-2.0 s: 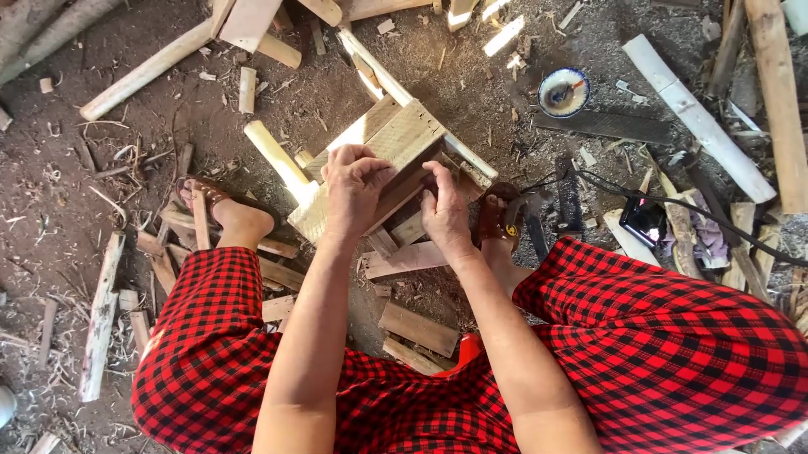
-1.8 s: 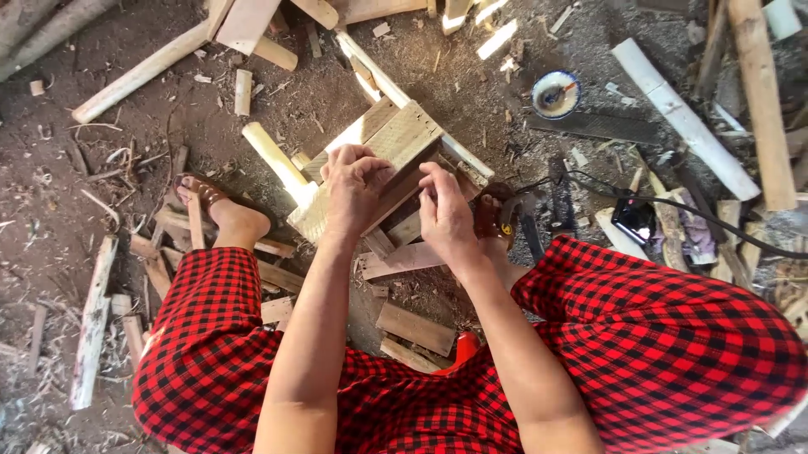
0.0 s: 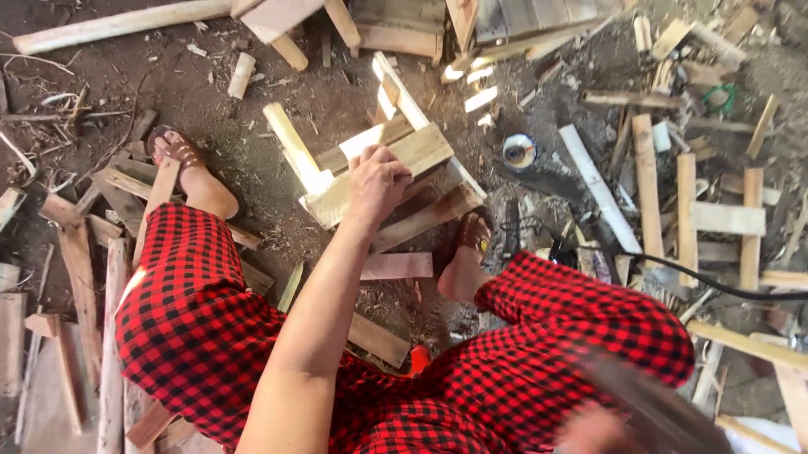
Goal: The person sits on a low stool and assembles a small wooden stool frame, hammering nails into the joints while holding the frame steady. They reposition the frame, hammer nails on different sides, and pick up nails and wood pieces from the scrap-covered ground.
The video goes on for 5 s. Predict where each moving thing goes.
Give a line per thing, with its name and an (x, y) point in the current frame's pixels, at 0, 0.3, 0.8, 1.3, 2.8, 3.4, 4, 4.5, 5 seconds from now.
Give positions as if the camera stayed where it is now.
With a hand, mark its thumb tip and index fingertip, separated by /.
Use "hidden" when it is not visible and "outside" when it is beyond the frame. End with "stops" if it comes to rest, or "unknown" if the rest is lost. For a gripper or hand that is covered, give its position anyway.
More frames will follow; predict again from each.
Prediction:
claw hammer with black handle: (650, 404) (451, 229) (445, 222) (451, 222) (449, 216) (446, 218) (452, 210) (449, 215) (439, 214)
left hand: (408, 177)/(405, 177) (408, 184)/(405, 181) (411, 183)/(407, 179) (413, 189)/(406, 175) (401, 190)/(385, 144) (399, 190)/(383, 145) (400, 192)/(385, 146) (407, 188)/(381, 144) (405, 185)/(381, 145)
right hand: (585, 362)/(585, 392) (426, 218)/(448, 185) (426, 215)/(443, 188) (427, 212)/(445, 181) (427, 211)/(445, 180) (427, 208)/(442, 173) (428, 213)/(444, 185) (427, 211)/(443, 178) (421, 209)/(436, 170)

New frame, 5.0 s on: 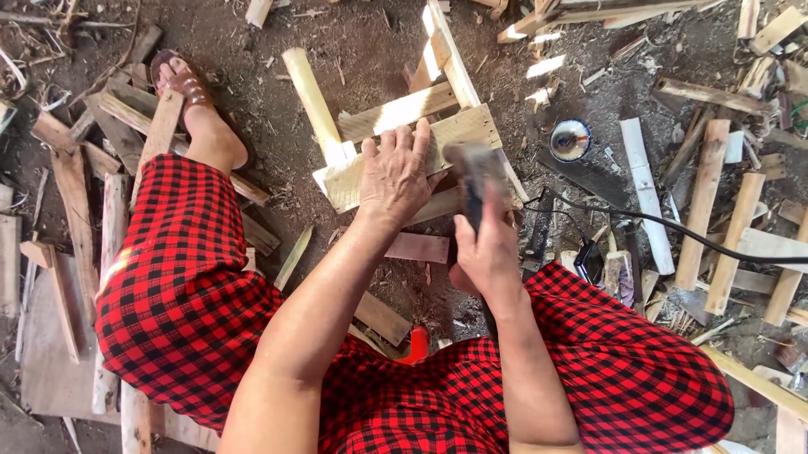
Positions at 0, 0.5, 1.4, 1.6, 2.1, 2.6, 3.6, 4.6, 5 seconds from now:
small wooden stool frame: (407, 154) (406, 155) (407, 155) (408, 157) (435, 149) (442, 154) (440, 152) (443, 168) (435, 163)
claw hammer with black handle: (481, 227) (484, 225) (478, 235) (509, 249) (566, 345) (558, 340) (505, 325) (457, 278) (457, 289)
left hand: (438, 173)/(417, 123) (438, 172)/(417, 122) (427, 166)/(408, 116) (423, 165)/(404, 116) (406, 180)/(394, 136) (435, 184)/(424, 135) (443, 176)/(437, 125) (460, 175)/(450, 123) (454, 147)/(437, 152)
right hand: (460, 217)/(486, 175) (460, 215)/(495, 170) (457, 218)/(479, 176) (478, 240)/(503, 197) (548, 325)/(574, 287) (538, 323)/(558, 283) (492, 294)/(506, 256) (452, 245)/(447, 232) (457, 239)/(461, 262)

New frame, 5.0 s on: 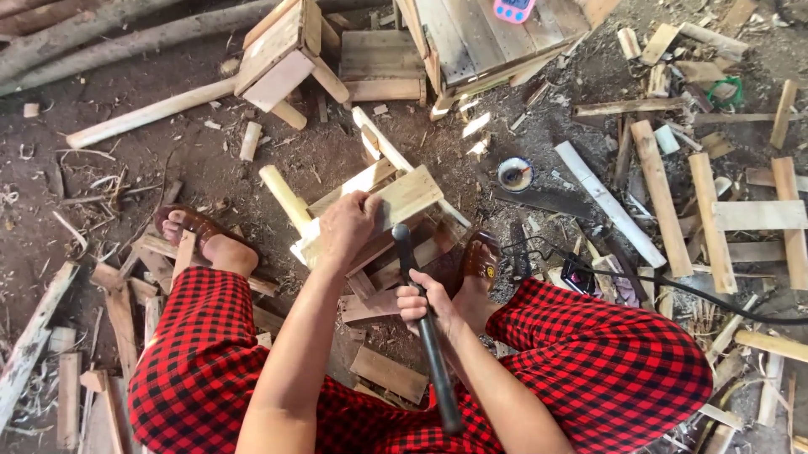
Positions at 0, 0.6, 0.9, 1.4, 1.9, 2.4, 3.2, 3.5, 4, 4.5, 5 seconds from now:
small wooden stool frame: (372, 214) (370, 212) (370, 216) (367, 217) (382, 213) (374, 205) (377, 205) (377, 201) stops
claw hammer with black handle: (423, 315) (416, 315) (421, 316) (421, 312) (425, 311) (439, 296) (439, 287) (442, 282) (431, 341) (411, 359) (411, 359)
left hand: (380, 197)/(374, 207) (373, 191)/(368, 206) (371, 189)/(363, 207) (371, 193)/(363, 209) (398, 235)/(375, 184) (385, 226)/(357, 180) (389, 228)/(364, 189) stops
right hand: (411, 272)/(421, 290) (401, 284)/(411, 293) (405, 275)/(413, 287) (408, 268)/(415, 279) (416, 278)/(423, 276) (426, 271)/(433, 260) (429, 264)/(440, 251) (429, 262)/(439, 252) (401, 297)/(411, 285) (393, 215)/(401, 187) (397, 213)/(398, 182)

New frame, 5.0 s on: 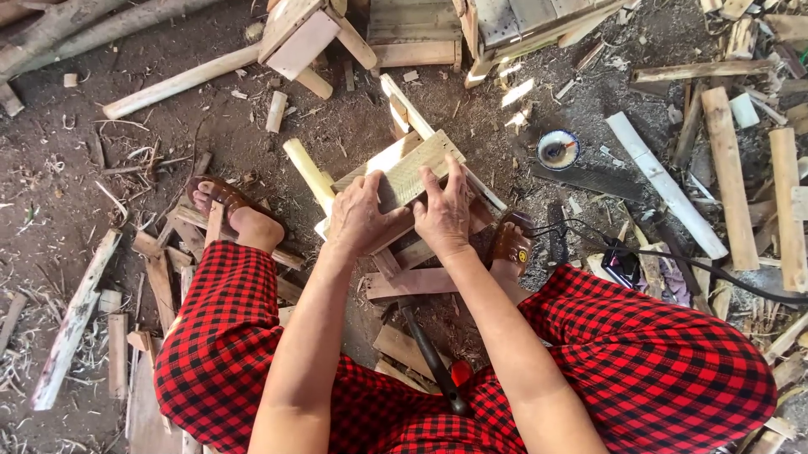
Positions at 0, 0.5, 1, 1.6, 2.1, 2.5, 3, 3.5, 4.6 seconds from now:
claw hammer with black handle: (429, 352) (429, 352) (429, 352) (435, 359) (438, 365) (438, 350) (470, 299) (413, 261) (405, 248)
right hand: (418, 201)/(420, 167) (419, 201)/(417, 166) (403, 332)/(417, 317) (417, 314)/(413, 323) (408, 338)/(418, 319) (415, 315)/(420, 294) (479, 267)/(485, 256) (429, 230)/(431, 222) (428, 234)/(430, 206)

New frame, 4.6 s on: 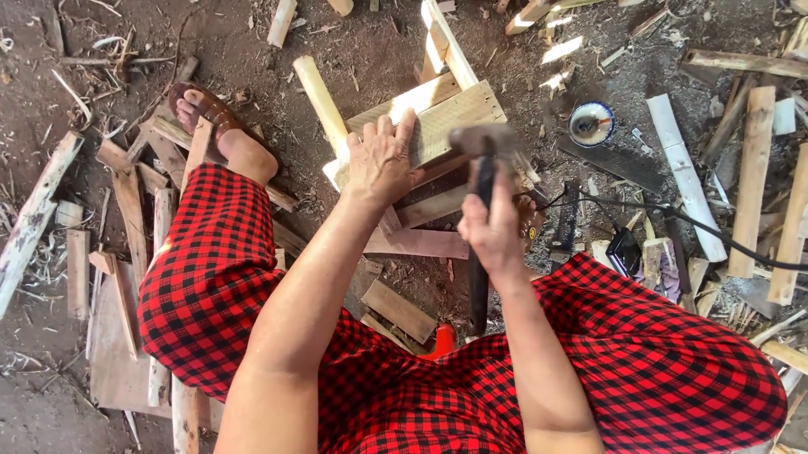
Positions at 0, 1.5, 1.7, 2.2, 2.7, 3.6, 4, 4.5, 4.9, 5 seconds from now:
small wooden stool frame: (417, 135) (413, 133) (414, 136) (417, 134) (420, 127) (419, 142) (419, 138) (426, 147) (391, 144) (388, 144)
claw hammer with black handle: (482, 214) (512, 204) (475, 218) (476, 217) (470, 214) (518, 254) (438, 307) (476, 294) stops
left hand: (420, 173)/(406, 109) (417, 171)/(408, 109) (416, 172)/(408, 109) (416, 172)/(410, 109) (419, 172)/(415, 108) (409, 172)/(391, 111) (392, 186)/(373, 127) (372, 185)/(339, 146) (312, 157)/(296, 129) (314, 146)/(298, 112)
right hand: (469, 192)/(473, 159) (490, 186)/(516, 144) (457, 189)/(475, 154) (459, 194)/(470, 160) (460, 203)/(475, 171) (506, 239)/(526, 183) (420, 306)/(421, 285) (546, 170)/(571, 147) (476, 209)/(483, 188) (467, 214)/(478, 189)

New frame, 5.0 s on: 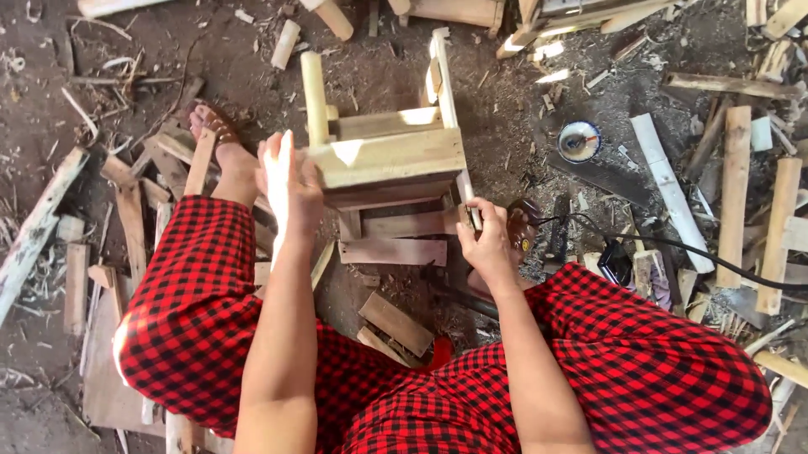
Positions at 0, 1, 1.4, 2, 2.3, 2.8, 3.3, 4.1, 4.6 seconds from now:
claw hammer with black handle: (465, 300) (465, 300) (465, 300) (492, 303) (571, 296) (567, 316) (549, 373) (446, 287) (407, 256)
short flat pinkish wooden plank: (393, 251) (393, 251) (393, 251) (393, 251) (397, 250) (393, 247) (412, 335) (391, 263) (398, 256)
left hand: (315, 160)/(300, 128) (462, 181)/(457, 141) (445, 190)/(454, 141) (368, 229)/(373, 223) (419, 244)/(419, 238) (435, 243)/(437, 238) (426, 306)/(444, 311) (395, 248)/(388, 249) (396, 243)/(392, 244)
right hand: (459, 228)/(469, 204) (460, 227)/(466, 204) (488, 226)/(496, 204) (458, 303)/(456, 289) (545, 313)/(539, 256) (551, 334)/(538, 305) (533, 335)/(519, 319) (419, 246)/(425, 242) (394, 220)/(399, 220)

